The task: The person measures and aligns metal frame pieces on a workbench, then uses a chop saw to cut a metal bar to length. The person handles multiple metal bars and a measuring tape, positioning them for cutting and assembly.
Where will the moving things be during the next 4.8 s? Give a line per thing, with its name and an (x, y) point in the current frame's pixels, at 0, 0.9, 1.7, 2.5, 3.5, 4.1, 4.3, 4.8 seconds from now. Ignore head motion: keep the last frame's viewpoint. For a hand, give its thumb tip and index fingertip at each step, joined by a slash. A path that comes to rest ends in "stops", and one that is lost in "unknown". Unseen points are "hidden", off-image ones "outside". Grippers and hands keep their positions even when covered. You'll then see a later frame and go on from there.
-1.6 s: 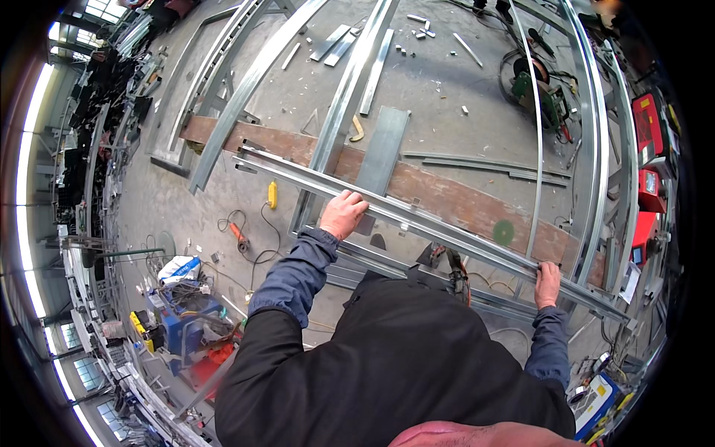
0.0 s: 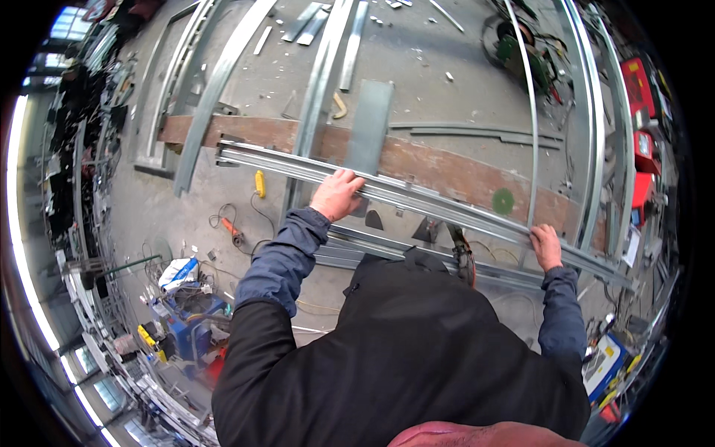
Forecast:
long galvanized steel channel: (430, 203) (632, 284) stops
left hand: (355, 197)/(360, 184) (371, 253)/(372, 244) (351, 278)/(351, 270) (449, 334)/(447, 321) (581, 318)/(579, 312) (617, 306)/(609, 297) (618, 304)/(612, 296) (637, 291)/(634, 283)
right hand: (532, 237)/(532, 230) (486, 267)/(484, 259) (428, 307)/(431, 308) (406, 372)/(399, 362) (483, 375)/(481, 372) (606, 351)/(604, 348) (617, 338)/(615, 336) (624, 327)/(623, 327)

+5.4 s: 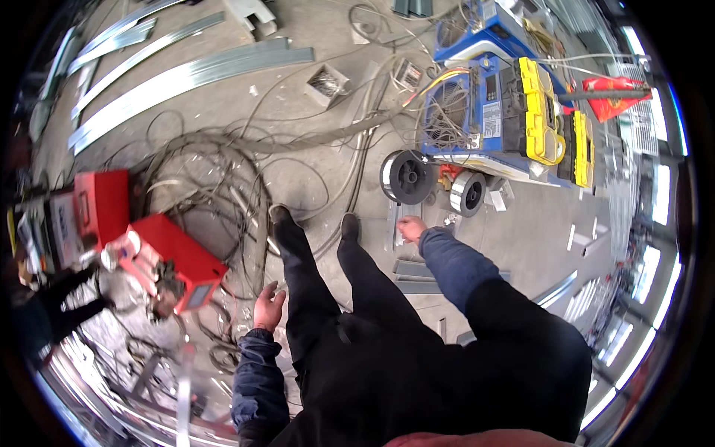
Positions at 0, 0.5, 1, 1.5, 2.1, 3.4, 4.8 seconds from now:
flat silver metal bar: hidden (354, 112) (354, 112) (349, 110) (329, 135) (323, 141) outside
flat silver metal bar: hidden hidden hidden (350, 134) (350, 134) (356, 168) outside
left hand: (283, 291)/(276, 282) (289, 241)/(284, 228) (276, 236)/(271, 224) (277, 233)/(273, 221) (310, 182)/(313, 188) (293, 228)/(306, 226) outside
right hand: (396, 223)/(395, 225) (339, 172)/(347, 171) (334, 158)/(344, 158) (325, 159)/(337, 163) (341, 185)/(343, 190) (365, 232)/(348, 240) outside/(365, 443)

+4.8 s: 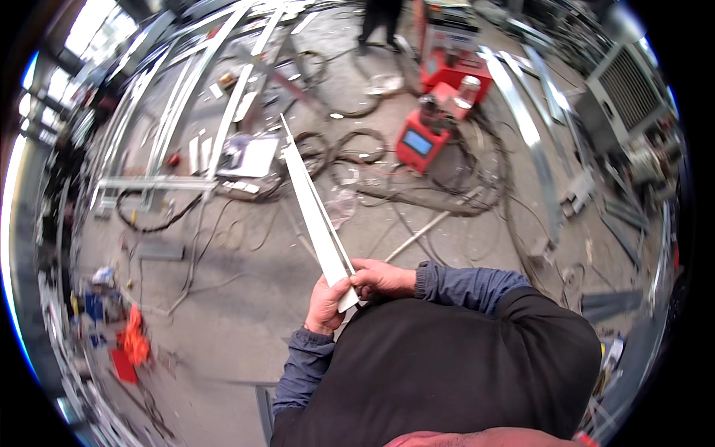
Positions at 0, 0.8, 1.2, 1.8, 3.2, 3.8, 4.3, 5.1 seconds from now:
flat silver metal bar: (316, 223) (141, 250) (212, 318) (169, 258) (151, 198) (118, 148) (132, 144) (145, 158)
flat silver metal bar: (320, 201) (160, 196) (155, 166) (160, 156) stops
red tape measure: (173, 160) (173, 160) (173, 160) (173, 160) (172, 157) (110, 195) (117, 199) (120, 191)
left hand: (346, 279)/(350, 267) (208, 278)/(205, 272) (256, 343)/(258, 348) (175, 304)/(175, 299) (130, 240)/(133, 236) (116, 202)/(119, 196) (119, 205)/(123, 198) (123, 202)/(127, 197)
right hand: (349, 279)/(334, 271) (238, 220)/(229, 216) (211, 181)/(209, 168) (194, 165)/(196, 149) (179, 160)/(186, 160) (113, 206)/(120, 196) (123, 208)/(125, 196) (128, 194)/(132, 193)

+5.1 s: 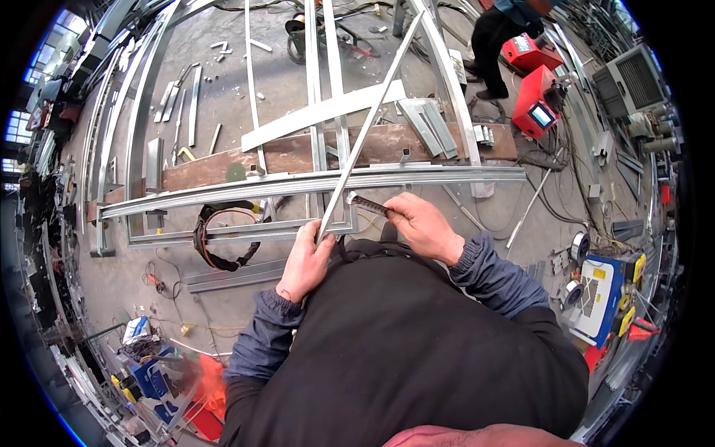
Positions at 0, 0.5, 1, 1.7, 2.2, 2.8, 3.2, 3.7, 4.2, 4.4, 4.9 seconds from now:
flat silver metal bar: (369, 123) (365, 139) (357, 150) (343, 154) (343, 160) (343, 162) (358, 170) (356, 169) (355, 167) stops
red tape measure: (398, 215) (366, 257) (358, 268) (354, 271) (355, 271) (334, 265) stops
left hand: (331, 237)/(323, 222) (316, 251)/(316, 234) (312, 250)/(312, 226) (306, 254)/(306, 231) (306, 257)/(306, 233) (310, 258)/(306, 229) (314, 254)/(316, 230) unknown
right hand: (389, 215)/(388, 210) (342, 240)/(357, 254) (337, 251)/(356, 268) (335, 252)/(353, 268) (337, 254)/(353, 267) (319, 248)/(335, 256) (321, 249)/(334, 263) (320, 251)/(338, 267) (322, 251)/(338, 267) (321, 249)/(338, 266) (314, 249)/(327, 259)

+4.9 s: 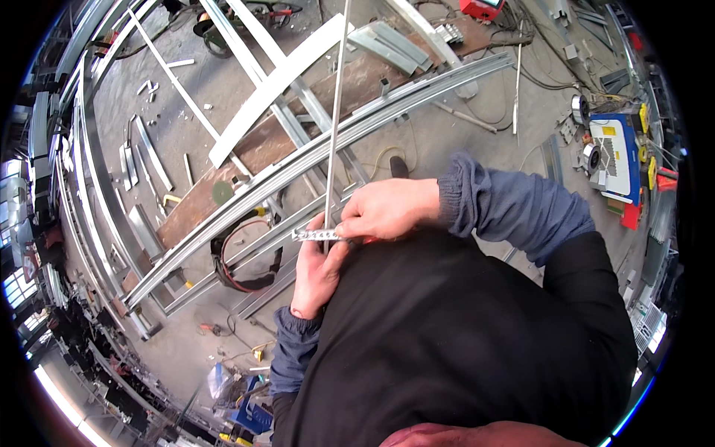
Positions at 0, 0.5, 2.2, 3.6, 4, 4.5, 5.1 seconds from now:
flat silver metal bar: (336, 117) (247, 125) (274, 205) (243, 210) (227, 214) stops
red tape measure: (366, 238) (399, 54) (360, 77) stops
left hand: (345, 241)/(331, 213) (285, 273)/(266, 255) (228, 249)/(202, 230) (282, 242)/(258, 230) (296, 246)/(262, 229) (295, 249)/(261, 228) (287, 247)/(249, 239)
right hand: (343, 235)/(361, 236) (388, 53)/(395, 60) (387, 169)/(370, 148) (302, 201)/(292, 175) (278, 200)/(271, 178) (279, 192)/(265, 173) (278, 191)/(263, 174)

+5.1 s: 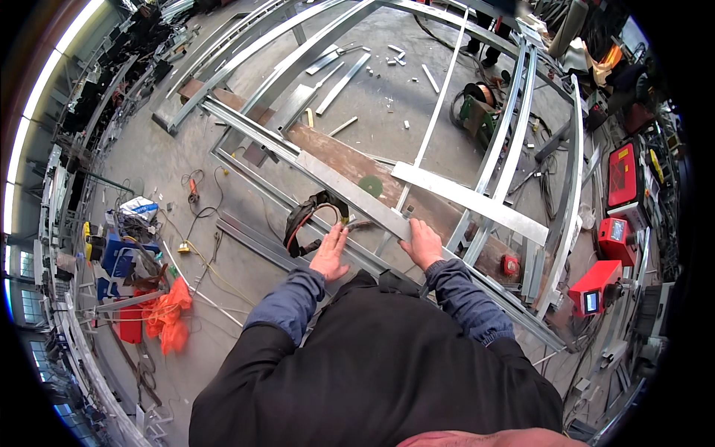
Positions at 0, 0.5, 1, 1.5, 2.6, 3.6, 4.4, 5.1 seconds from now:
left hand: (348, 266)/(344, 229) (342, 238)/(338, 250) stops

